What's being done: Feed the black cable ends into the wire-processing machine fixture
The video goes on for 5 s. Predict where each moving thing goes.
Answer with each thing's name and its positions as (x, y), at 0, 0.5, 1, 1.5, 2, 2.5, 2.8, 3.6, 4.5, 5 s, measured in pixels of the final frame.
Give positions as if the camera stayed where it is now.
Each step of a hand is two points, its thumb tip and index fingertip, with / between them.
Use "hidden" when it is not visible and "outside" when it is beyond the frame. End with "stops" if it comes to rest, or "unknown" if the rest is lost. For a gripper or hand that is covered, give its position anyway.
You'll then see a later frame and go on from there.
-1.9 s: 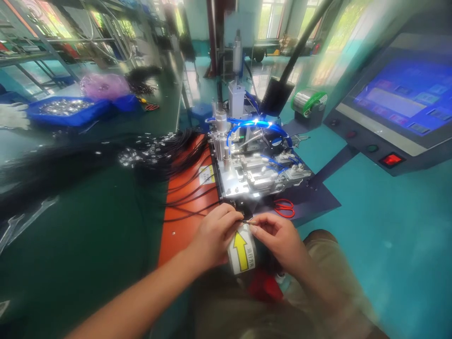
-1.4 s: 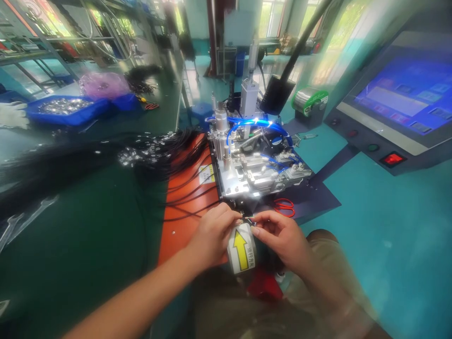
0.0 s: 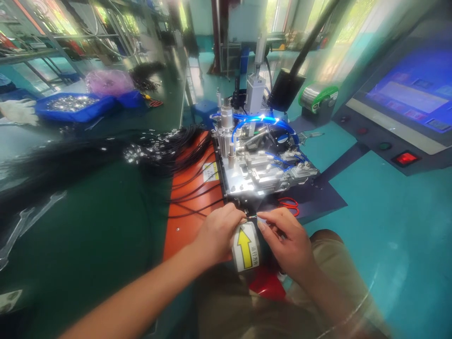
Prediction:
right hand: (263, 224)/(257, 217) (259, 227)/(252, 215) (266, 228)/(260, 216) (265, 232)/(257, 216) (265, 237)/(256, 216) (265, 235)/(253, 220) (263, 228)/(258, 223) (256, 235)/(249, 220) (260, 220)/(254, 220) (265, 208)/(263, 217)

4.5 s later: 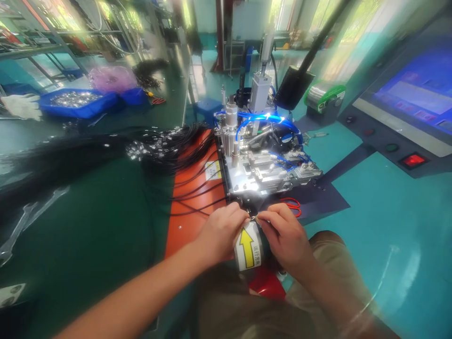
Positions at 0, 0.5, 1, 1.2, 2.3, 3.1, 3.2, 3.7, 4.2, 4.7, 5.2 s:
thin black cable: (252, 218) (253, 218) (253, 218) (253, 218) (249, 213) (245, 210) stops
left hand: (246, 223)/(246, 225) (242, 226)/(247, 224) (243, 225)/(246, 225) (244, 224)/(248, 222) (237, 219)/(244, 218) (233, 217)/(242, 215) stops
right hand: (263, 220)/(257, 220) (268, 208)/(266, 217) (262, 213)/(264, 223) (262, 212)/(264, 222) (259, 208)/(262, 220) (254, 205)/(255, 216) stops

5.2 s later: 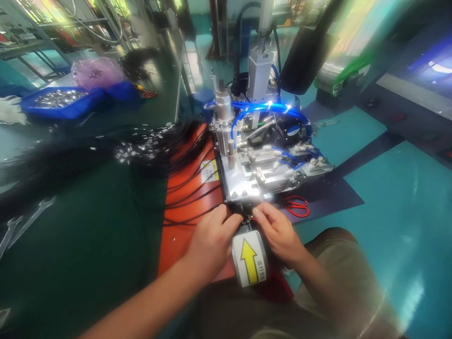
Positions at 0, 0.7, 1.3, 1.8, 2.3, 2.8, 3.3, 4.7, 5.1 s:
left hand: (232, 225)/(240, 224) (234, 226)/(238, 229) (236, 227)/(239, 228) (240, 230)/(250, 220) (238, 230)/(249, 219) (238, 229)/(249, 218) (239, 228)/(250, 218) (240, 229)/(250, 220) (238, 228)/(244, 223)
right hand: (255, 211)/(258, 224) (254, 211)/(257, 224) (254, 211)/(258, 224) (255, 212)/(257, 223) (255, 212)/(258, 223) (257, 214)/(254, 220) (257, 214)/(255, 222) (259, 219)/(256, 224) (259, 222)/(246, 216)

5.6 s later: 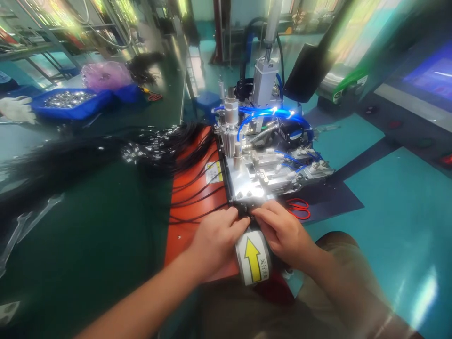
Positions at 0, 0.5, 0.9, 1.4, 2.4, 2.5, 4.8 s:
thin black cable: (251, 218) (251, 218) (256, 217) (258, 215) (256, 216) (257, 216) (194, 227)
left hand: (241, 226)/(247, 223) (241, 226)/(248, 223) (243, 228)/(253, 218) (242, 228)/(253, 218) (240, 228)/(252, 217) (241, 228)/(253, 217) (56, 190)/(100, 172)
right hand: (261, 221)/(249, 215) (264, 220)/(254, 215) (265, 221)/(255, 215) (264, 214)/(258, 216) (258, 212)/(259, 223) (261, 208)/(262, 223) outside

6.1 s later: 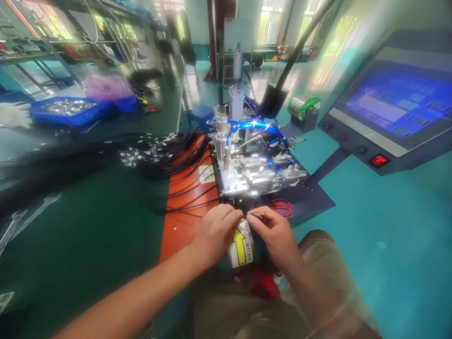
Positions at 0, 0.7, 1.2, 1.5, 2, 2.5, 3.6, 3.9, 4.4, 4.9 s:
left hand: (239, 220)/(242, 220) (240, 220)/(238, 226) (239, 220)/(238, 226) (240, 220)/(238, 226) (239, 220)/(237, 226) (240, 221)/(238, 227) (240, 223)/(241, 228) (240, 223)/(240, 228) (237, 222)/(239, 227) (235, 220)/(235, 226)
right hand: (249, 217)/(248, 217) (262, 214)/(253, 219) (257, 214)/(251, 220) (255, 215)/(250, 222) (250, 219)/(247, 221) (257, 217)/(253, 220) (255, 204)/(256, 215) (259, 209)/(259, 223) (255, 213)/(259, 225) (250, 209)/(253, 219)

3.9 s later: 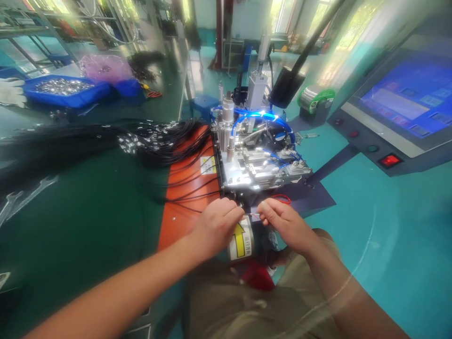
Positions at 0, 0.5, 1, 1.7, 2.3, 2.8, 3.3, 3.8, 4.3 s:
thin black cable: (249, 213) (247, 212) (243, 207) (241, 203) stops
left hand: (241, 216)/(240, 221) (237, 216)/(240, 220) (236, 213)/(235, 219) (228, 209)/(238, 206) (227, 208)/(237, 206) (226, 207)/(235, 206) (228, 206)/(235, 206) (229, 208)/(235, 209) (229, 215)/(234, 212)
right hand: (262, 203)/(260, 218) (256, 207)/(260, 219) (251, 203)/(254, 213) (247, 198)/(249, 210) stops

